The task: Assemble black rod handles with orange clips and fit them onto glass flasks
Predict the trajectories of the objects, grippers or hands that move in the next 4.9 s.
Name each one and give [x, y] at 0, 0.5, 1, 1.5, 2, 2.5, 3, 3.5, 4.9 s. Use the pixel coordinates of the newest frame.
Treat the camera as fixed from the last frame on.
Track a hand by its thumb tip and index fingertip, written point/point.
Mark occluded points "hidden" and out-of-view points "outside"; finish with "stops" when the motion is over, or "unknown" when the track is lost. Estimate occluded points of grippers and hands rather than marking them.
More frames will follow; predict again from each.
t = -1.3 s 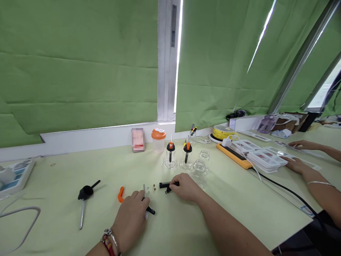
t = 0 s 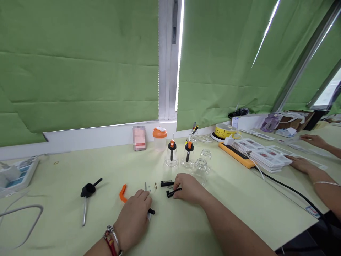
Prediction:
black cap with metal spout: [151, 211] [144, 206] [145, 208] [144, 207] [145, 204] [155, 222] [131, 196] [130, 198] [113, 169]
black plastic tube: [172, 193] [168, 191] [167, 188] [171, 184] [173, 186] stops
orange bent handle: hidden [136, 238] [138, 239] [137, 239] [135, 236] [160, 214] [120, 222] [127, 221] [117, 198]
short metal rod: hidden [152, 208] [154, 208] [153, 207] [154, 206] [159, 205] [145, 188] hidden [141, 193]
left hand: [141, 215]/[151, 212] [140, 214]/[147, 199] [144, 215]/[148, 207] [143, 212]/[142, 212] [145, 210]/[145, 207] [147, 229]/[156, 226] [136, 204]/[137, 195] [139, 202]/[138, 192] [115, 176]/[113, 164]
right hand: [174, 197]/[174, 192] [171, 195]/[170, 190] [164, 195]/[159, 182] [168, 188]/[164, 178] [156, 210]/[162, 218] [155, 203]/[159, 205] [146, 198]/[145, 201] [137, 187]/[134, 196] [148, 185]/[147, 173]

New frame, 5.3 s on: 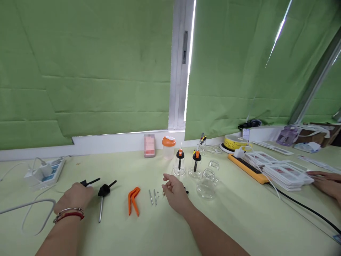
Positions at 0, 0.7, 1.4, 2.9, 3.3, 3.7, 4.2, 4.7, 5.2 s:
black cap with metal spout: [84, 184] hidden hidden [90, 193] stops
clear glass flask: [195, 170] [195, 170] [194, 170] [137, 248] [138, 241] [137, 245] [136, 245] [136, 246] [139, 230]
black cap with metal spout: [197, 157] [197, 157] [195, 156] [140, 205] [141, 199] [139, 202] [139, 203] [139, 203] [131, 196]
orange bent handle: [197, 154] [197, 154] hidden [154, 200] [154, 198] [152, 200] [152, 203] [152, 202] [144, 190]
black plastic tube: [195, 167] [195, 167] [195, 168] [138, 238] [139, 235] [137, 238] [137, 239] [137, 240] [138, 223]
small brass nozzle tip: hidden hidden hidden [170, 188] [167, 188] [167, 188] [166, 192] [166, 191] [164, 194]
right hand: [165, 184]/[163, 175] [201, 167]/[202, 163] [193, 158]/[194, 155] [168, 180]/[171, 193] [167, 184]/[168, 189] [166, 184]/[168, 193] [165, 187]/[166, 193] [166, 189]/[167, 190] [166, 200]/[164, 200]

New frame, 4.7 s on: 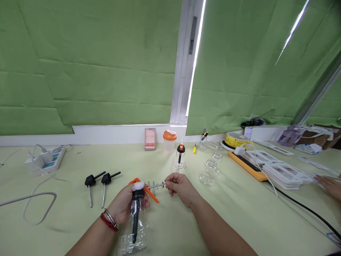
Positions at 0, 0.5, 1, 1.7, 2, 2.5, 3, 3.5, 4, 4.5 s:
clear glass flask: [134, 233] [138, 218] [149, 192] [156, 185] [155, 186] [157, 186] [155, 187] [156, 189] [196, 175] [221, 186]
black cap with metal spout: [138, 193] [130, 186] [127, 181] [132, 187] [131, 187] [134, 187] [130, 189] [132, 187] [123, 182] [129, 183]
orange bent handle: [150, 193] [142, 181] [136, 169] [137, 171] [136, 171] [138, 171] [137, 174] [138, 172] [127, 168] [132, 169]
black plastic tube: [135, 228] [136, 212] [146, 190] [152, 185] [152, 186] [154, 186] [148, 187] [152, 189] [142, 177] [147, 179]
left hand: [146, 183]/[147, 187] [135, 177]/[138, 178] [128, 173]/[133, 172] [136, 175]/[135, 188] [134, 174]/[136, 188] [135, 174]/[136, 186] [135, 175]/[138, 187] [136, 174]/[136, 188] [124, 171]/[125, 181] [130, 174]/[130, 183]
right hand: [165, 181]/[166, 183] [165, 192]/[163, 192] [164, 178]/[160, 189] [159, 200]/[162, 170] [161, 200]/[160, 171] [164, 185]/[161, 173] [167, 197]/[154, 185] [164, 200]/[155, 178] [195, 185]/[203, 167] [215, 192]/[227, 182]

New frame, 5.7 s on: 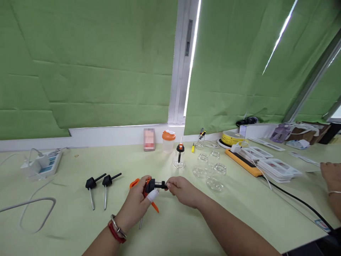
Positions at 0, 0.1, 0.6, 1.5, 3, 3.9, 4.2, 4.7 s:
black plastic tube: [164, 185] [163, 187] [161, 191] [161, 191] [160, 191] [181, 187] [183, 184] [187, 184]
left hand: [156, 188]/[154, 182] [158, 188]/[155, 187] [156, 191]/[153, 196] [158, 190]/[152, 198] [155, 189]/[150, 197] stops
right hand: [168, 183]/[168, 192] [168, 186]/[167, 195] [166, 194]/[162, 188] [165, 193]/[161, 190] [166, 193]/[162, 190] [184, 185]/[182, 187] [186, 181]/[186, 184] [189, 180]/[191, 185]

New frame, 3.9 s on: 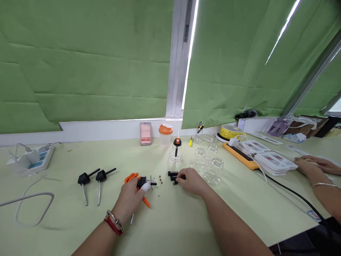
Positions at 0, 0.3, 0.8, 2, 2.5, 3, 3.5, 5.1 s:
black cap with metal spout: [142, 183] [142, 183] [142, 183] [140, 182] [130, 175] [131, 175] [147, 189] hidden
orange bent handle: [145, 201] [146, 203] [146, 203] [144, 200] [136, 190] [136, 191] [142, 206] hidden
black plastic tube: [177, 181] [179, 179] [183, 178] hidden [180, 182] stops
short metal rod: [151, 181] [151, 181] [151, 182] [148, 180] [139, 172] [139, 172] [154, 192] [156, 209]
left hand: [148, 183]/[144, 190] [148, 184]/[144, 190] [148, 185]/[144, 190] [146, 182]/[142, 187] [137, 174]/[136, 178] [138, 174]/[136, 177] [153, 195]/[152, 196] unknown
right hand: [180, 180]/[178, 182] [182, 175]/[182, 179] [185, 174]/[187, 179] [166, 182]/[166, 168] [162, 201]/[167, 202] [154, 194]/[156, 181] [156, 191]/[157, 193] [158, 219]/[152, 201]

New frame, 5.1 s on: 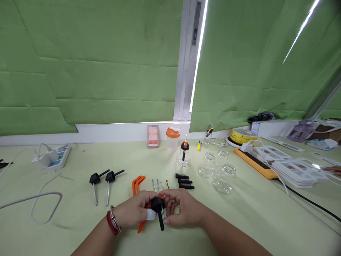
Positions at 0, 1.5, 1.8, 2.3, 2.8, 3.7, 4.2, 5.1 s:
black cap with metal spout: hidden [148, 243] [146, 240] [145, 219] [154, 192] [167, 176] [148, 173] [77, 181]
orange bent handle: hidden [126, 243] [125, 243] [129, 229] [149, 210] [135, 192] [132, 190] [127, 186]
short metal rod: [163, 215] [161, 213] [151, 196] [153, 185] hidden hidden [152, 187] [152, 187]
right hand: [165, 226]/[159, 206] [168, 205]/[162, 210] [158, 200]/[159, 203] [151, 191]/[155, 194] [157, 195]/[157, 189] [170, 176]/[171, 173] [163, 182]/[163, 175] [183, 153]/[182, 142]

